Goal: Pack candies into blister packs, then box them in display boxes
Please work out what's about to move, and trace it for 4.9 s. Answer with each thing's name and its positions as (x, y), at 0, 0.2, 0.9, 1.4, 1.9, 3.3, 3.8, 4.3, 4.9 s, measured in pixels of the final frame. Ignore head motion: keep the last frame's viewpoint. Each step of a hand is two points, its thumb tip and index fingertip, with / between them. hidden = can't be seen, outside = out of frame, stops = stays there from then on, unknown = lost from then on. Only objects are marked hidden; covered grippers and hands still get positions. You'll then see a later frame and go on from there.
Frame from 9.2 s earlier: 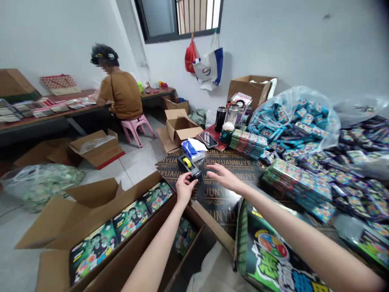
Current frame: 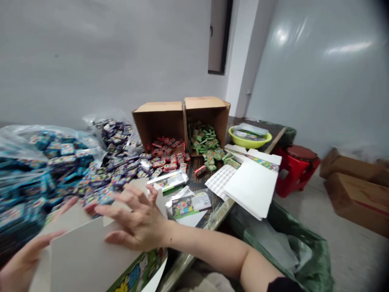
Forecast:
green printed display box: (103, 251) (121, 278) outside outside outside (116, 256) (81, 247) stops
stack of colorful candy packs: hidden (89, 211) (89, 211) (89, 211) (89, 211) (89, 211) (89, 211) (87, 210) (61, 272)
right hand: (113, 233)/(113, 209) (101, 279)/(123, 275) (96, 267)/(93, 263) (117, 262)/(130, 209) (112, 258)/(114, 236) (124, 275)/(115, 268) (47, 221)/(64, 200) (93, 199)/(100, 190) (69, 280)/(32, 249)

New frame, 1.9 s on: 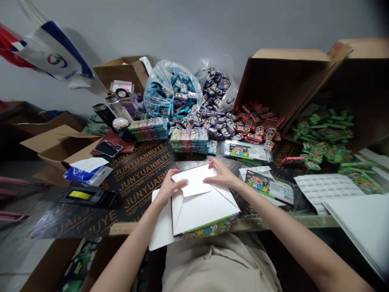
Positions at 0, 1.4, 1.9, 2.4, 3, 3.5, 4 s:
green printed display box: (204, 203) (227, 184) (217, 162) stops
stack of colorful candy packs: (189, 140) (189, 140) (189, 140) (186, 138) (174, 164) (174, 168) (175, 164)
left hand: (183, 179)/(180, 171) (219, 235)/(218, 223) (170, 124)/(176, 138) (171, 123)/(181, 136) (161, 171)/(156, 147) unknown
right hand: (206, 179)/(206, 165) (224, 199)/(217, 189) (177, 131)/(184, 123) (196, 132)/(198, 127) (181, 172)/(169, 143) (179, 180)/(168, 152) (183, 179)/(171, 152)

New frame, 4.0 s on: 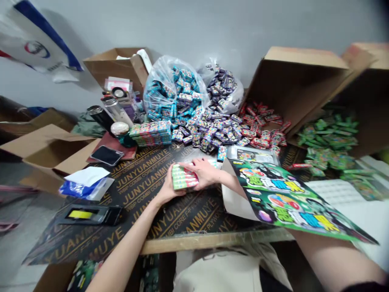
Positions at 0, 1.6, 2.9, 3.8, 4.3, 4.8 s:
green printed display box: (258, 195) (258, 195) (258, 195) (258, 195) (234, 195) (243, 191)
stack of colorful candy packs: (185, 176) (246, 210) stops
stack of colorful candy packs: (151, 133) (151, 133) (158, 161) (159, 141) (197, 151) (240, 161)
left hand: (187, 196)/(173, 164) (139, 143)/(145, 149) (154, 154)/(156, 156) (169, 176)/(148, 147) (240, 143)/(235, 146) (218, 131)/(218, 136)
right hand: (196, 194)/(181, 165) (223, 128)/(217, 118) (140, 153)/(146, 157) (166, 150)/(159, 129) unknown

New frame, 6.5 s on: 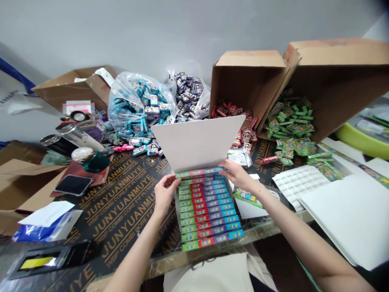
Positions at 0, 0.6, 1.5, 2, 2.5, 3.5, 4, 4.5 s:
green printed display box: (207, 207) (207, 207) (207, 207) (207, 207) (194, 208) (197, 195) (192, 192) (191, 212)
stack of colorful candy packs: (202, 187) (203, 188) (203, 191) (203, 187) (188, 191) hidden hidden hidden
left hand: (179, 180)/(177, 176) (180, 178)/(176, 178) (199, 197)/(192, 177) (200, 200)/(193, 178) (136, 161)/(148, 151) (187, 227)/(182, 208) (182, 224)/(193, 204) (177, 239)/(153, 221)
right hand: (219, 171)/(217, 170) (219, 175)/(217, 174) (213, 191)/(209, 175) (211, 193)/(208, 176) (213, 213)/(203, 190) (224, 209)/(230, 212) (217, 210)/(200, 205) unknown

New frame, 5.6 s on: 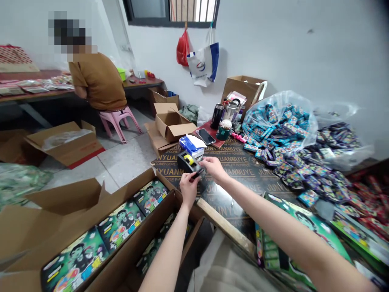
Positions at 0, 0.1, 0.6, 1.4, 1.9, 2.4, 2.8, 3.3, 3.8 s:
green printed display box: (298, 239) (298, 239) (298, 239) (308, 247) (309, 249) (314, 254) stops
strip of clear tape: hidden (202, 172) (216, 186) outside outside outside outside outside outside
left hand: (199, 177)/(197, 173) (199, 177)/(197, 173) (202, 184)/(198, 179) outside/(331, 271) outside/(332, 271) outside outside outside outside

